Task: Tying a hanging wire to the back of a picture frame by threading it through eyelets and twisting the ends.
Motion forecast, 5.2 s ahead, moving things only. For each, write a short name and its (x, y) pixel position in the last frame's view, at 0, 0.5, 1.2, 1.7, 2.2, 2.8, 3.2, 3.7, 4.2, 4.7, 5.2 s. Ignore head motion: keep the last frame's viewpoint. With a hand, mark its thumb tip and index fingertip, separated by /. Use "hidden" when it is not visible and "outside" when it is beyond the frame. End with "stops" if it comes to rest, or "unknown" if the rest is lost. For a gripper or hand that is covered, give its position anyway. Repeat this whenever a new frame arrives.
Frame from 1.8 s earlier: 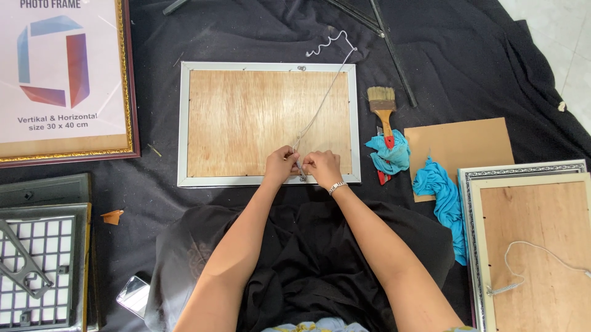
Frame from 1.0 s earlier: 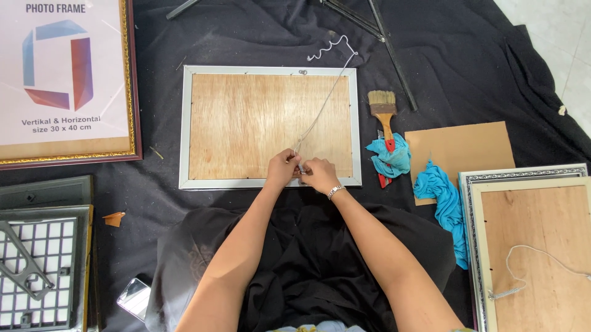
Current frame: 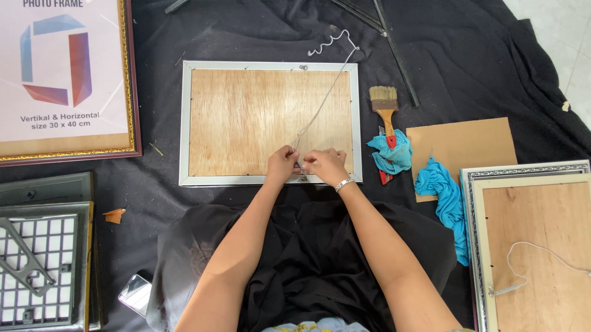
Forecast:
right hand: (305, 165)/(305, 160) (305, 169)/(304, 168) (300, 169)/(302, 169) (299, 178)/(306, 173) (306, 171)/(307, 169) (305, 167)/(307, 159) (305, 170)/(306, 168) (305, 170)/(307, 168) (307, 168)/(308, 166) (306, 169)/(306, 168) (299, 180)/(306, 172)

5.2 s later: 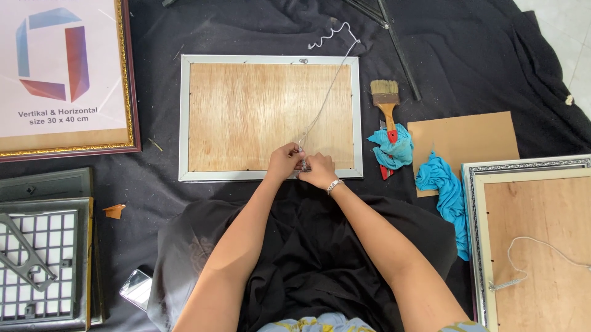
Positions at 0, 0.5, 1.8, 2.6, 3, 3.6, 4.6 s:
left hand: (305, 155)/(301, 153) (300, 153)/(300, 153) (299, 151)/(297, 151) (305, 153)/(300, 152) (305, 153)/(300, 152) (303, 153)/(299, 151) (306, 168)/(304, 166)
right hand: (300, 176)/(307, 168) (307, 166)/(310, 167) (307, 164)/(306, 164) (306, 165)/(304, 163) (299, 172)/(308, 168) (308, 165)/(307, 164) (310, 165)/(309, 158)

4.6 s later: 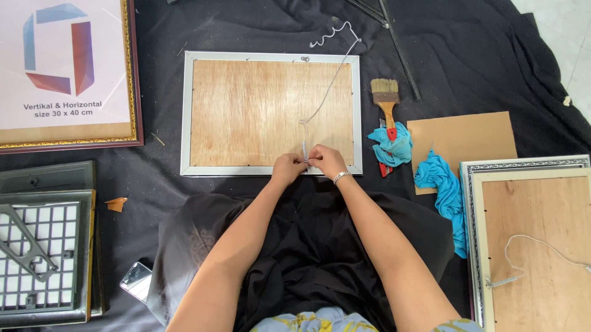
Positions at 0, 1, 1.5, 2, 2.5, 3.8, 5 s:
left hand: (306, 167)/(303, 165) (303, 167)/(304, 166) (302, 166)/(301, 165) (304, 164)/(301, 165) (306, 165)/(304, 165) (303, 159)/(302, 159) (306, 141)/(308, 140)
right hand: (309, 163)/(309, 157) (309, 168)/(308, 163) (309, 165)/(308, 162) (311, 163)/(310, 160) (311, 163)/(310, 160) (310, 162)/(310, 157) (305, 148)/(305, 144)

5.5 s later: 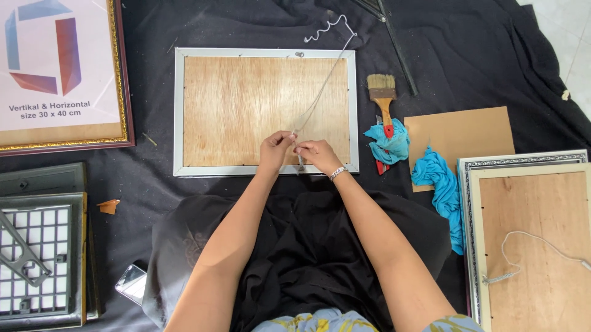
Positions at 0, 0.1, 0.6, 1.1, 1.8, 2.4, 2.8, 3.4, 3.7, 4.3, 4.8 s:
white picture frame with plywood back: (265, 112) (265, 112) (265, 112) (258, 94) (265, 100) (267, 104) (262, 102) (263, 103) (262, 105) (250, 117) (290, 123)
white hanging wire: (313, 107) (306, 106) (307, 103) (306, 103) (306, 103) (306, 103) (306, 103) (311, 98) (314, 92) (308, 109) (344, 131)
left hand: (293, 137)/(297, 135) (288, 133)/(292, 131) (284, 139)/(280, 132) (269, 149)/(258, 153) (231, 107)/(194, 102) (199, 149)/(171, 151) (200, 144)/(174, 150) (192, 146)/(166, 159) (233, 137)/(225, 157) (247, 146)/(228, 146) (256, 150)/(243, 142)
right hand: (297, 150)/(296, 147) (296, 153)/(294, 149) (305, 135)/(305, 134) (350, 133)/(355, 133) (352, 138)/(364, 134) (356, 139)/(369, 135) (355, 139)/(364, 138) (355, 130)/(364, 136) (355, 131)/(363, 137) (351, 156)/(356, 165) (442, 72)/(453, 72)

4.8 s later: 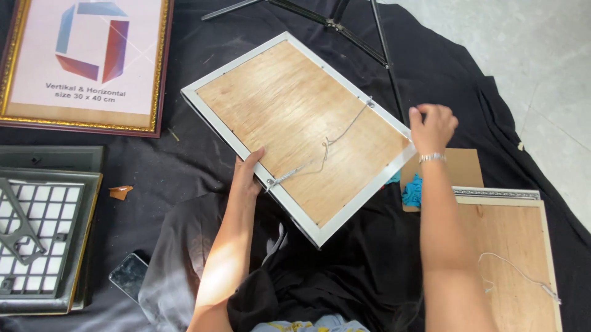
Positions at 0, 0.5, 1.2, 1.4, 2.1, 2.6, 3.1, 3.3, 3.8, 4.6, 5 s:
white picture frame with plywood back: (297, 128) (312, 139) (301, 126) (307, 128) (322, 138) (324, 123) (327, 112) (318, 109) (289, 106) (288, 113) (291, 115)
white hanging wire: (342, 135) (346, 147) (319, 144) (321, 147) (325, 149) (319, 134) (309, 120) (297, 117) (296, 114) (293, 126) (303, 126)
left hand: (262, 150)/(250, 145) (264, 154)/(255, 144) (218, 128)/(239, 130) (222, 128)/(244, 129) (231, 142)/(250, 139) (239, 135)/(256, 140) (305, 179)/(295, 170) (278, 139)/(296, 148) (245, 136)/(248, 149) (244, 149)/(236, 161) (247, 160)/(240, 170)
right hand: (411, 109)/(418, 111) (367, 108)/(370, 107) (353, 131)/(360, 141) (363, 141)/(368, 153) (366, 157)/(368, 170) (362, 148)/(356, 162) (346, 130)/(344, 142) (327, 129)/(335, 136) (374, 128)/(368, 135) (392, 169)/(387, 169) (381, 125)/(374, 131)

